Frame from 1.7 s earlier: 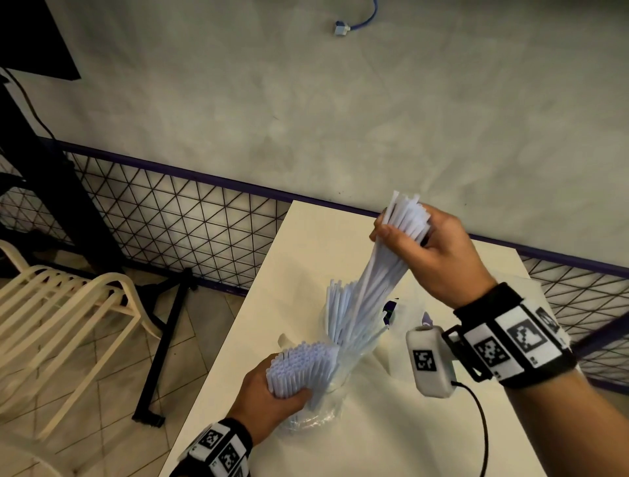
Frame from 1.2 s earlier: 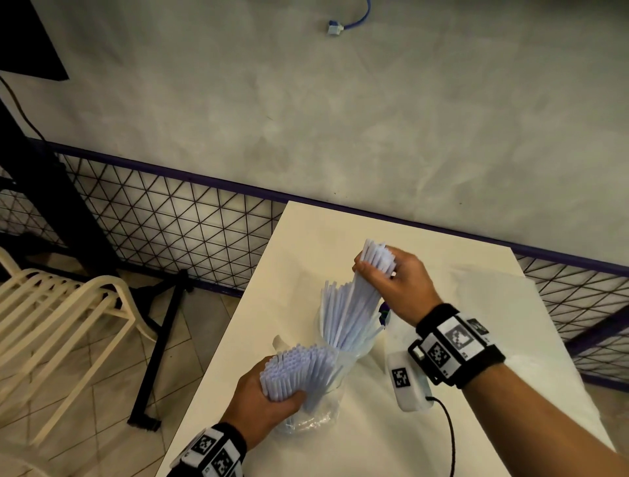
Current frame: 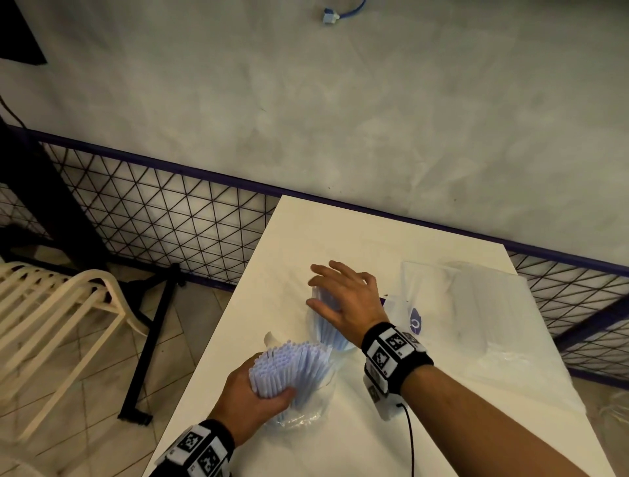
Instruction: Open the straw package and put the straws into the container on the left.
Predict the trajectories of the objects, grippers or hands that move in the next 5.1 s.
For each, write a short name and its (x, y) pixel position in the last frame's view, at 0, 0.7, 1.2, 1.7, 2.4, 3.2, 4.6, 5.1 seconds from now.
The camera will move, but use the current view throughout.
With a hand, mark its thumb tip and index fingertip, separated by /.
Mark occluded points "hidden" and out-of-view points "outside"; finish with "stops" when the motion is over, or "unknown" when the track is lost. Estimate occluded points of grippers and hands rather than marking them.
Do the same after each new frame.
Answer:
handful of pale blue straws: hidden hidden (321, 370) (330, 369) (327, 353) (327, 349) (360, 299) (361, 288)
right hand: (310, 300)/(308, 283) (308, 378)/(312, 328) (307, 375)/(305, 365) (311, 371)/(314, 362) (314, 354)/(313, 351) (312, 348)/(309, 343) (367, 260)/(360, 262) (370, 252)/(363, 255)

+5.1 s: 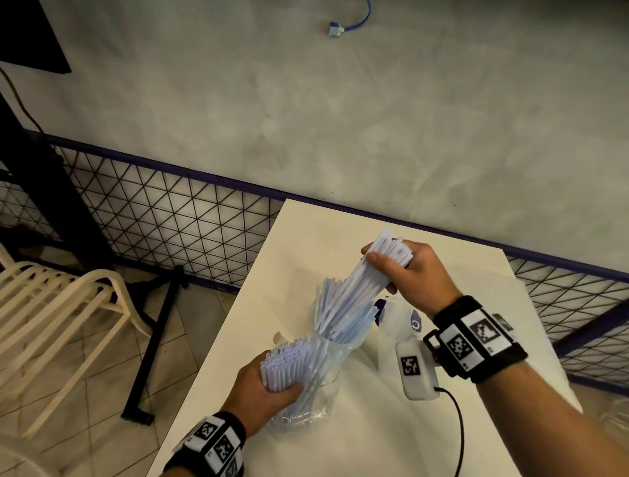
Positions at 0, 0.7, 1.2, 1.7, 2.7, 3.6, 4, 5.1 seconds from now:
clear plastic straw bag: (307, 403) (307, 403) (309, 400) (309, 401) (301, 412) (301, 422) (304, 421) (307, 413)
handful of pale blue straws: (364, 285) (353, 302) hidden hidden hidden hidden hidden hidden
handful of pale blue straws: hidden hidden hidden hidden hidden (324, 379) (325, 381) (354, 317)
left hand: (300, 390)/(292, 361) (301, 388)/(293, 359) (301, 385)/(292, 357) (300, 386)/(292, 354) (300, 395)/(294, 369) (314, 397)/(304, 353) (306, 388)/(299, 364) (306, 381)/(296, 363)
right hand: (372, 251)/(366, 254) (338, 308)/(352, 272) (322, 323)/(331, 275) (327, 293)/(321, 287) (321, 400)/(330, 354) (307, 378)/(305, 378) (306, 377)/(303, 373) (360, 269)/(358, 283)

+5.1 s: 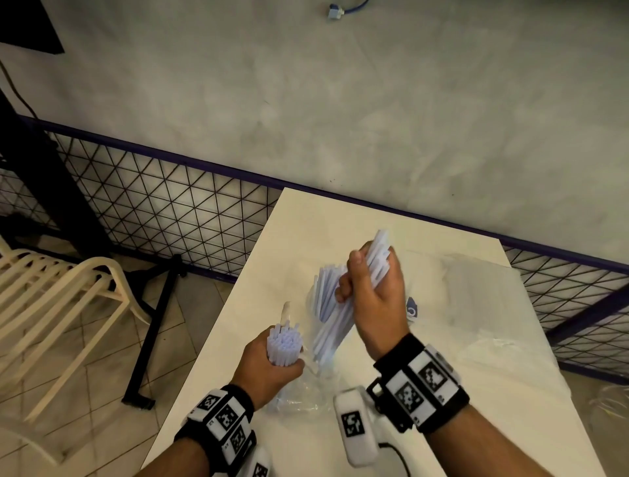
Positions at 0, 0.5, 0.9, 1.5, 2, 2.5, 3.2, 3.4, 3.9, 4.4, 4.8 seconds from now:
handful of pale blue straws: (351, 300) (369, 268) (383, 236) (354, 272) hidden hidden hidden hidden hidden hidden hidden
handful of pale blue straws: hidden hidden hidden hidden hidden hidden hidden hidden (316, 351) (324, 353) (334, 331)
left hand: (304, 363)/(293, 347) (298, 365)/(292, 350) (298, 365)/(291, 350) (305, 364)/(292, 348) (300, 364)/(292, 347) (297, 363)/(291, 347) (307, 359)/(299, 333) (307, 360)/(302, 334) (307, 358)/(300, 336) (300, 359)/(298, 342) (306, 355)/(299, 345)
right hand: (357, 253)/(355, 266) (365, 216)/(386, 238) (387, 174)/(405, 198) (332, 248)/(349, 260) (320, 296)/(321, 266) (321, 281)/(316, 278) (300, 358)/(292, 320) (295, 358)/(293, 334) (299, 356)/(300, 345) (303, 355)/(301, 347) (318, 318)/(320, 321)

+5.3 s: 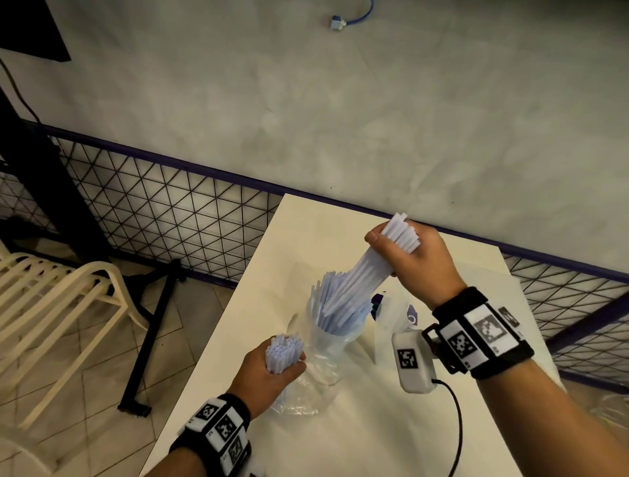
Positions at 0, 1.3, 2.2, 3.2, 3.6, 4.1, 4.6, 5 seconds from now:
clear plastic straw bag: (308, 389) (308, 387) (297, 396) (297, 399) (297, 401) (301, 400) (309, 392) (308, 391)
handful of pale blue straws: hidden hidden hidden (318, 356) (321, 357) (331, 345) (363, 277) (363, 271)
left hand: (301, 367)/(298, 354) (308, 361)/(295, 353) (306, 361)/(304, 341) (308, 366)/(300, 349) (296, 367)/(300, 354) (301, 366)/(303, 357) stops
right hand: (372, 234)/(372, 241) (323, 291)/(317, 275) (301, 359)/(285, 331) (299, 359)/(299, 347) (300, 357)/(302, 354) (321, 336)/(319, 337) (375, 237)/(373, 239) (382, 228)/(380, 232)

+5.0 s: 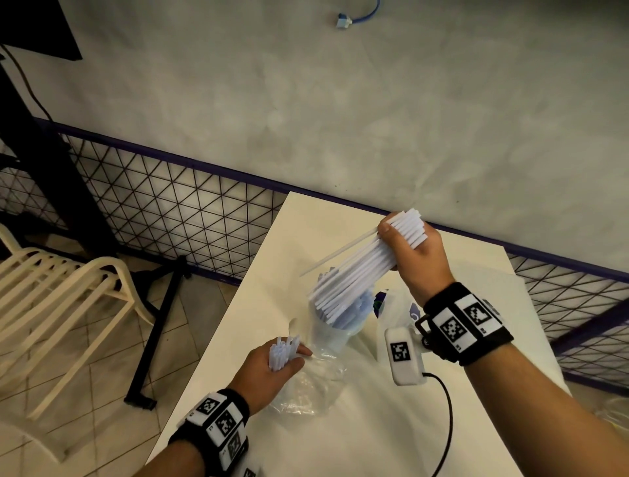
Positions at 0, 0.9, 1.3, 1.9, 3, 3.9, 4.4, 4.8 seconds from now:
clear plastic straw bag: (311, 386) (311, 383) (312, 381) (312, 379) (293, 401) (296, 405) (305, 406) (310, 410)
bundle of pale blue straws: (283, 353) (284, 351) (284, 350) (284, 350) (289, 354) (297, 344) (309, 347) (316, 333)
handful of pale blue straws: (366, 268) (350, 297) hidden hidden hidden hidden hidden hidden
left hand: (302, 361)/(307, 356) (302, 360)/(304, 353) (306, 358)/(302, 351) (302, 358)/(300, 352) (308, 371)/(301, 358) (314, 371)/(311, 345) (323, 365)/(324, 345) (321, 371)/(321, 355)
right hand: (385, 225)/(382, 229) (332, 311)/(338, 280) (328, 292)/(323, 268) (316, 295)/(311, 275) (273, 368)/(276, 349) (276, 351)/(285, 348) (284, 363)/(292, 352) (299, 331)/(308, 331)

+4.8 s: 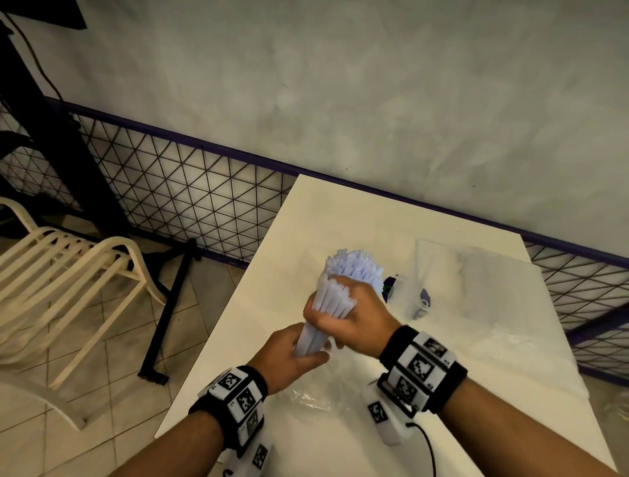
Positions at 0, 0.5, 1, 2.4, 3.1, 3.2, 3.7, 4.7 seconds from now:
clear plastic straw bag: (316, 388) (317, 376) (321, 380) (324, 378) (291, 389) stops
bundle of pale blue straws: (324, 313) (374, 252) (356, 269) (337, 279) stops
left hand: (328, 352)/(328, 337) (310, 337)/(317, 338) (323, 350)/(318, 338) (308, 364)/(314, 328) (297, 341)/(288, 294) (292, 333)/(283, 290) unknown
right hand: (306, 311)/(316, 311) (373, 227)/(376, 238) (345, 262)/(356, 266) (349, 256)/(341, 237) (333, 267)/(325, 246) (334, 266)/(326, 248) unknown

